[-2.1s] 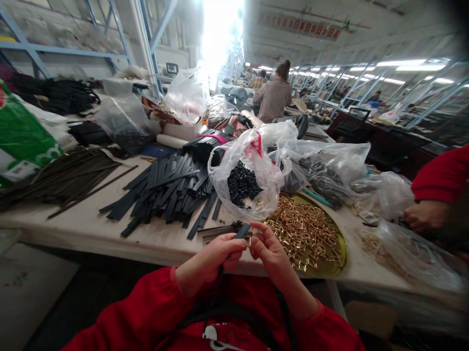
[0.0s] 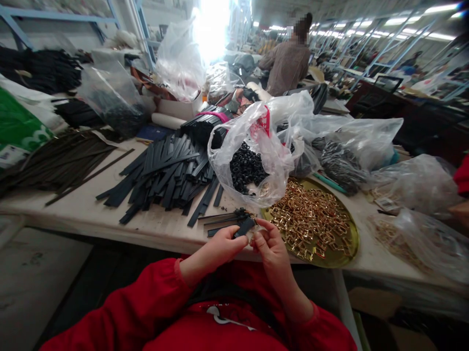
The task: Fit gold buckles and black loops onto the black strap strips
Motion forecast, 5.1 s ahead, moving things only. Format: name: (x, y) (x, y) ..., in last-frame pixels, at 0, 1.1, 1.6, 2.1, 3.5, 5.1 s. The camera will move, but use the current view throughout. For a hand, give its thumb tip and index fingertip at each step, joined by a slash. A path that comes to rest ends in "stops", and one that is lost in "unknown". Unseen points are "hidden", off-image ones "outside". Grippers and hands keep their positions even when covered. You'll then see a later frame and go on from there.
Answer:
black strap strip: (244, 227) (247, 232) (245, 230) (247, 235) (252, 237) (251, 229)
gold buckle: (254, 236) (256, 239) (255, 234) (255, 229) (243, 239) hidden
left hand: (250, 242)/(246, 242) (257, 244)/(251, 248) (251, 238)/(250, 240) (244, 238)/(245, 246) (245, 243)/(238, 249) (254, 236)/(246, 239)
right hand: (257, 232)/(258, 222) (259, 244)/(261, 234) (256, 242)/(258, 223) (259, 234)/(259, 228) (246, 240)/(249, 243) (261, 226)/(255, 227)

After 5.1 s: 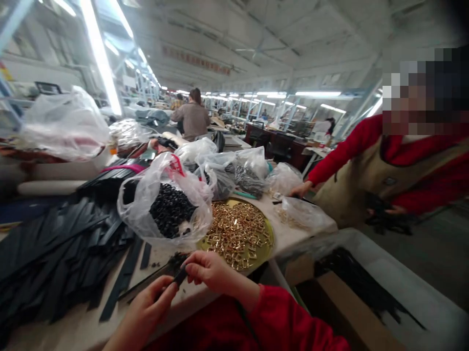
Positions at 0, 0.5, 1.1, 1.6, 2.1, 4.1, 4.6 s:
black strap strip: (180, 277) (186, 268) (173, 294) (181, 314) (183, 329) hidden hidden
right hand: (185, 269)/(184, 273) (189, 269)/(185, 277) (179, 287)/(186, 286) (185, 308)/(188, 307) (189, 328)/(188, 328) (322, 293)/(322, 289) (323, 291)/(322, 286)

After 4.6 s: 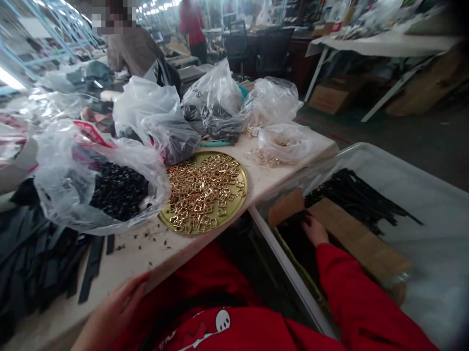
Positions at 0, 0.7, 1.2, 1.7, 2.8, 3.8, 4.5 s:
black strap strip: hidden hidden (67, 267) (75, 322) (74, 272) (76, 291) (89, 273)
small black loop: hidden hidden hidden hidden hidden (134, 204) (101, 248)
left hand: (144, 286)/(149, 275) (97, 258)/(93, 258) (67, 282)/(81, 272) outside/(76, 337) (77, 260)/(92, 249) (75, 279)/(83, 274) (90, 270)/(94, 275)
right hand: (305, 222)/(307, 216) (110, 244)/(104, 246) (106, 260)/(108, 255) (73, 282)/(96, 269) (112, 198)/(117, 195) (138, 207)/(138, 208) (96, 248)/(107, 240)

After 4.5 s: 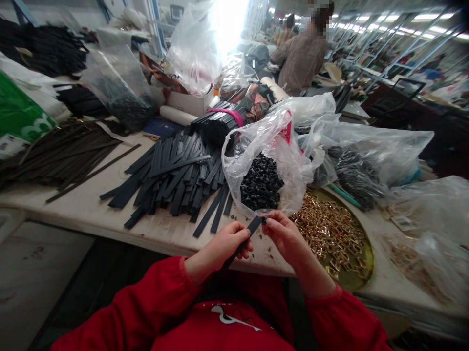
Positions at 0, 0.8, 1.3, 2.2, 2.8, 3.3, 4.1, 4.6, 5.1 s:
black strap strip: (248, 232) (251, 253) (259, 240) (267, 247) (256, 238) (263, 250) (265, 268) (253, 232) (256, 215)
small black loop: (264, 220) (256, 252) hidden hidden hidden hidden hidden hidden hidden
gold buckle: hidden hidden hidden (281, 239) (265, 248) (261, 253) (253, 265) (258, 227) (256, 234)
left hand: (252, 231)/(249, 237) (253, 257)/(251, 260) (255, 244)/(255, 250) (271, 256)/(267, 259) (262, 247)/(258, 254) (259, 257)/(258, 266) (258, 274)/(251, 279) (252, 239)/(252, 239) (255, 221)/(252, 226)
right hand: (267, 221)/(267, 217) (260, 257)/(260, 242) (288, 239)/(287, 237) (283, 244)/(282, 246) (262, 253)/(263, 244) (267, 251)/(266, 248) (260, 270)/(261, 273) (268, 209)/(266, 213) (270, 208)/(267, 211)

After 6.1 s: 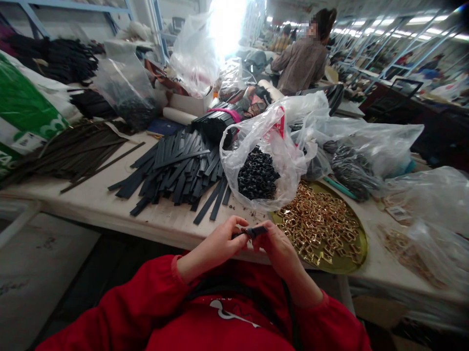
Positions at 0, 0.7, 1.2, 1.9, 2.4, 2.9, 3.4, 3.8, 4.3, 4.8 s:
black strap strip: (253, 232) (247, 234) (250, 249) (250, 258) (248, 247) (246, 225) (235, 225) stops
gold buckle: (244, 230) (260, 229) hidden hidden hidden hidden hidden hidden hidden hidden
small black loop: (251, 233) (250, 234) (250, 249) hidden hidden hidden hidden hidden hidden hidden
black strap strip: (207, 205) (207, 205) (207, 205) (207, 205) (207, 205) (207, 205) (197, 210) (204, 210) (242, 234) (237, 238)
small black loop: hidden hidden hidden hidden hidden hidden hidden hidden (253, 199) (252, 215)
left hand: (248, 237)/(249, 228) (247, 237)/(246, 238) (250, 252)/(248, 251) (247, 262)/(252, 258) (247, 248)/(247, 255) (245, 227)/(239, 233) (193, 214)/(190, 218) (223, 212)/(210, 209) (259, 209)/(256, 219) (255, 222)/(256, 232)
right hand: (264, 227)/(254, 235) (253, 227)/(259, 229) (252, 241)/(256, 245) (253, 257)/(249, 257) (254, 245)/(251, 247) (253, 225)/(250, 225) (262, 216)/(261, 211) (249, 194)/(251, 195) (256, 199)/(253, 197) (255, 216)/(256, 215)

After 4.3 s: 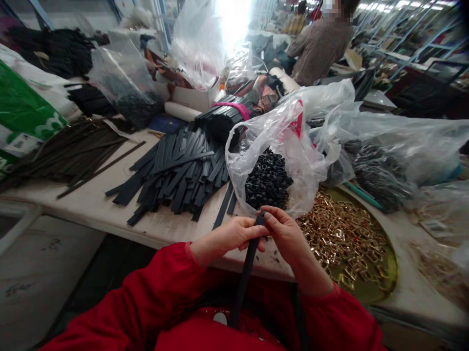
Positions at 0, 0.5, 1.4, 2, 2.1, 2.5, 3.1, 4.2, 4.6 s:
black strap strip: (249, 258) (243, 262) (276, 263) (260, 229) (260, 230) (261, 245) (266, 258) (253, 236) (255, 214)
small black loop: (262, 214) (262, 235) hidden hidden hidden hidden hidden hidden hidden
gold buckle: hidden hidden hidden (270, 244) (269, 244) (269, 240) (256, 263) hidden hidden
left hand: (270, 231)/(267, 241) (265, 244)/(266, 254) (273, 276)/(269, 281) (266, 240)/(264, 245) (263, 241)/(261, 246) (261, 250)/(260, 257) (266, 272)/(258, 277) (255, 243)/(256, 246) (256, 220)/(254, 226)
right hand: (267, 215)/(262, 210) (266, 238)/(266, 235) (307, 228)/(304, 230) (268, 256)/(266, 245) (266, 252)/(267, 239) (273, 244)/(272, 240) (271, 263)/(266, 265) (277, 206)/(272, 205) (273, 203)/(276, 206)

